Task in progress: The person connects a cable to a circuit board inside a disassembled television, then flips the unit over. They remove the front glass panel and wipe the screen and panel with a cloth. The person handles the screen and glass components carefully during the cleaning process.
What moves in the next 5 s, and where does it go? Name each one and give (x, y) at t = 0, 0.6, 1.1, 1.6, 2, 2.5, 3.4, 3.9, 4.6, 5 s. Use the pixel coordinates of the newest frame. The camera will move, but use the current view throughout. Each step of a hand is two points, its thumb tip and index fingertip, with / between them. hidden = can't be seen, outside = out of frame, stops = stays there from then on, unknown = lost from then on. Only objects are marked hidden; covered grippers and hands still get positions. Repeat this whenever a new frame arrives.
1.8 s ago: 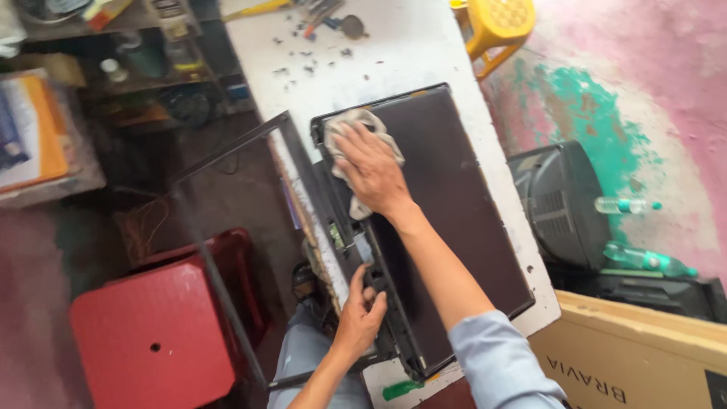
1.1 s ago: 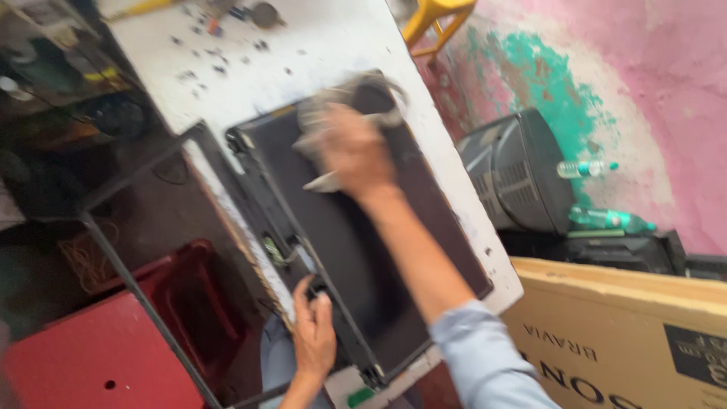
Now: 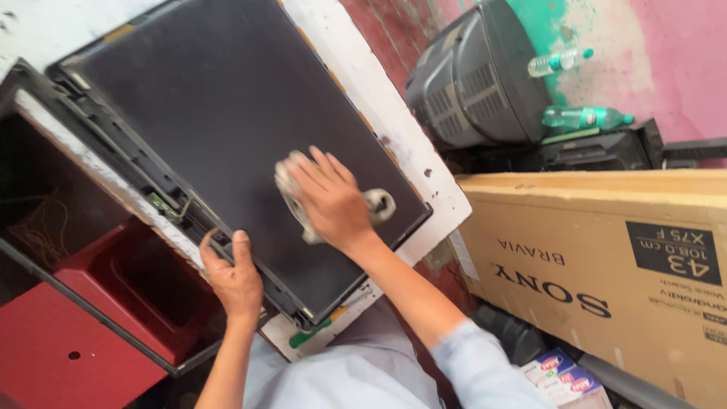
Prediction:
beige cleaning cloth: (309, 198) (445, 201) (322, 251) (360, 256) (313, 232) (173, 121) (149, 112) (164, 174) (194, 293) (321, 216)
left hand: (240, 233)/(219, 228) (241, 229)/(227, 226) (226, 224)/(218, 219) (229, 220)/(220, 216) (223, 227)/(222, 214) (222, 230)/(215, 219) (224, 233)/(213, 219) (175, 266)/(167, 244) (182, 318)/(203, 259) (288, 337)/(290, 302)
right hand: (298, 193)/(292, 162) (461, 199)/(466, 180) (288, 289)/(271, 262) (371, 278)/(357, 275) (318, 279)/(310, 239) (159, 172)/(135, 119) (179, 145)/(144, 124) (254, 63)/(219, 38) (212, 340)/(159, 314) (337, 202)/(314, 183)

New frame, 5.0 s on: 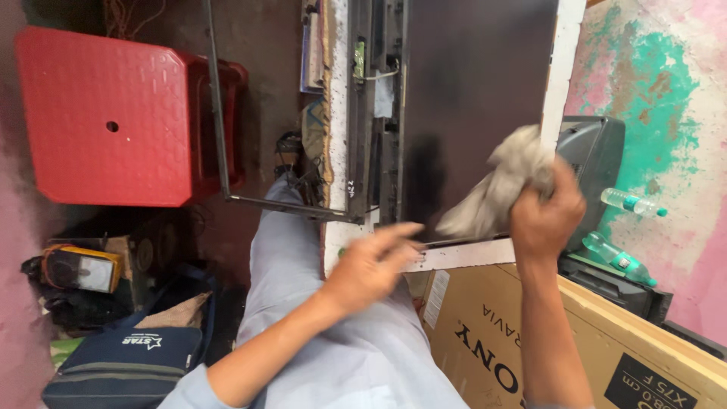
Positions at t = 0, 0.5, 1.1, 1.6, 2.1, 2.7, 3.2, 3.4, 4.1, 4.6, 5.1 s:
beige cleaning cloth: (509, 180) (525, 184) (505, 189) (433, 173) (360, 120) (327, 149) outside outside outside outside outside
black plastic TV bezel frame: (290, 62) (290, 62) (290, 62) (303, 106) (281, 107) (272, 61) (276, 55) (284, 64) (275, 81) (256, 66) (230, 46)
left hand: (407, 249)/(412, 225) (367, 238)/(377, 248) (374, 228)/(389, 224) (343, 224)/(358, 216) (342, 225)/(345, 229) (346, 224)/(351, 219) (344, 212)/(353, 227) (336, 208)/(326, 237) (178, 18)/(193, 23) (157, 6)/outside outside
right hand: (536, 179)/(535, 151) (546, 186)/(541, 168) (505, 206)/(521, 178) (433, 202)/(431, 174) (350, 160)/(341, 136) (337, 178)/(318, 153) outside outside outside outside outside

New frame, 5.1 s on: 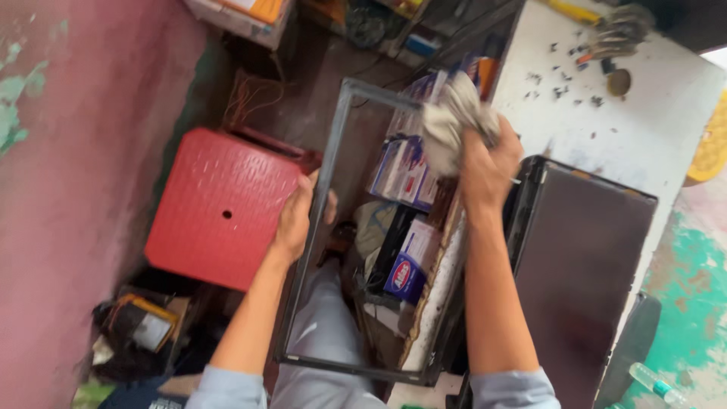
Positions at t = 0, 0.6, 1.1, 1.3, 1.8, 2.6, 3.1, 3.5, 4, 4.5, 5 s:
beige cleaning cloth: (459, 123) (307, 324) (592, 377) outside outside (493, 197) (485, 317) (562, 339) (601, 310) (674, 307) (595, 297)
black plastic TV bezel frame: (381, 236) (405, 234) (391, 240) (382, 237) (398, 218) (388, 232) (383, 227) (393, 231) stops
left hand: (302, 182)/(326, 169) (326, 179)/(344, 167) (334, 184)/(337, 194) (325, 170)/(329, 175) (339, 160)/(345, 152) (343, 157)/(343, 143) (342, 170)/(339, 158) (360, 205)/(346, 180) (430, 293)/(424, 268) (456, 281)/(450, 257) (494, 274)/(493, 245)
right hand: (471, 131)/(469, 116) (319, 368)/(303, 337) unknown

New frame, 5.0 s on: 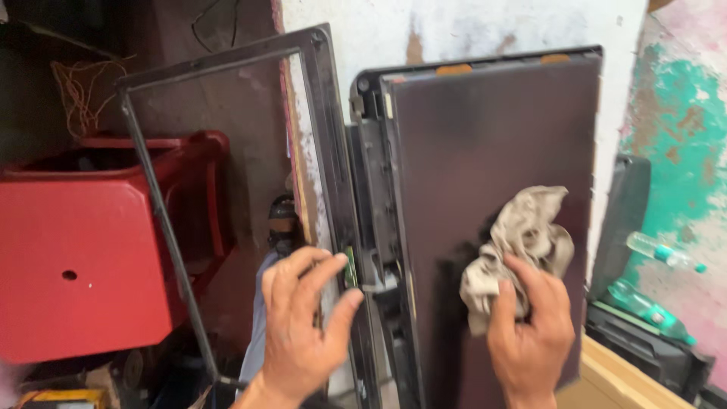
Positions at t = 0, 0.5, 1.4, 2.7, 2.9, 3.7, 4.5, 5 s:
beige cleaning cloth: (518, 256) (546, 239) (426, 120) outside (633, 403) (593, 353) outside (466, 366)
left hand: (354, 297)/(335, 260) (401, 277)/(372, 216) (389, 296)/(376, 242) (381, 274)/(403, 254) (383, 275)/(399, 250) (447, 311)/(390, 245) (422, 273)/(395, 232) unknown
right hand: (507, 288)/(511, 267) (518, 272)/(537, 255) (466, 168)/(469, 150) outside outside (594, 372)/(619, 353) outside outside

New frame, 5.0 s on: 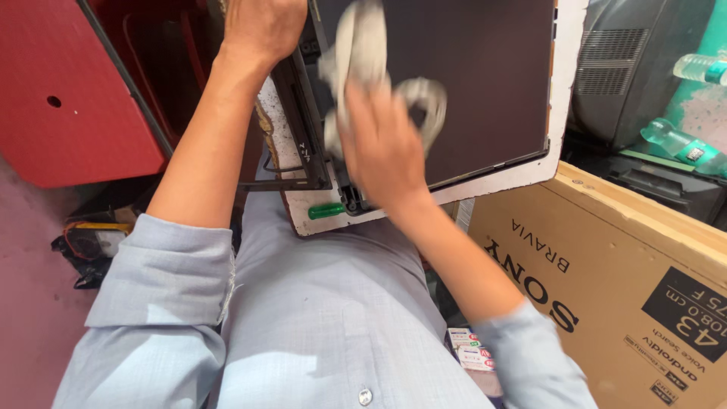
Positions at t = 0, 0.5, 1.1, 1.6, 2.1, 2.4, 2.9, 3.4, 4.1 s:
beige cleaning cloth: (366, 80) (550, 175) (28, 163) (67, 126) stops
dark LCD glass panel with green circuit strip: (449, 51) (449, 51) (449, 51) (449, 51) (408, 5) outside outside outside outside
right hand: (351, 128)/(358, 86) (550, 196)/(545, 187) (273, 245)/(240, 236) (450, 188)/(440, 174) (453, 181)/(442, 169) (490, 161)/(480, 147) (513, 116)/(508, 118) (519, 115)/(518, 105) (454, 199)/(497, 163)

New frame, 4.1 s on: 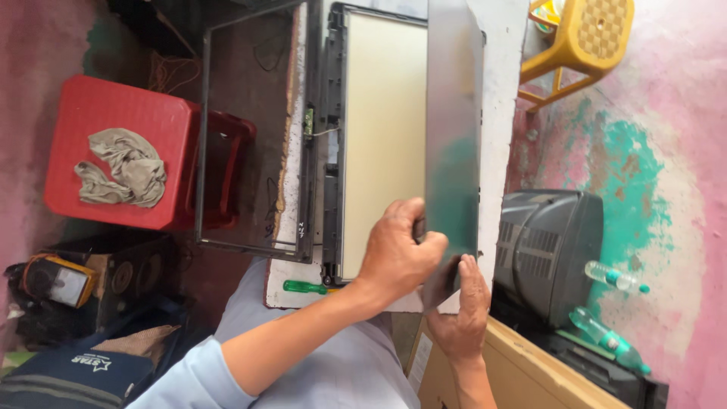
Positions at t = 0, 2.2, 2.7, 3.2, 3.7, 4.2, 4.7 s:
dark LCD glass panel with green circuit strip: (452, 148) (555, 180) (567, 176) (553, 198) (374, 219) (359, 216) (363, 210)
right hand: (427, 290)/(463, 265) (574, 277)/(587, 270) (569, 288)/(581, 285) (621, 333)/(616, 320) (516, 272)/(502, 264) (488, 228)/(473, 236) (487, 210)/(474, 213)

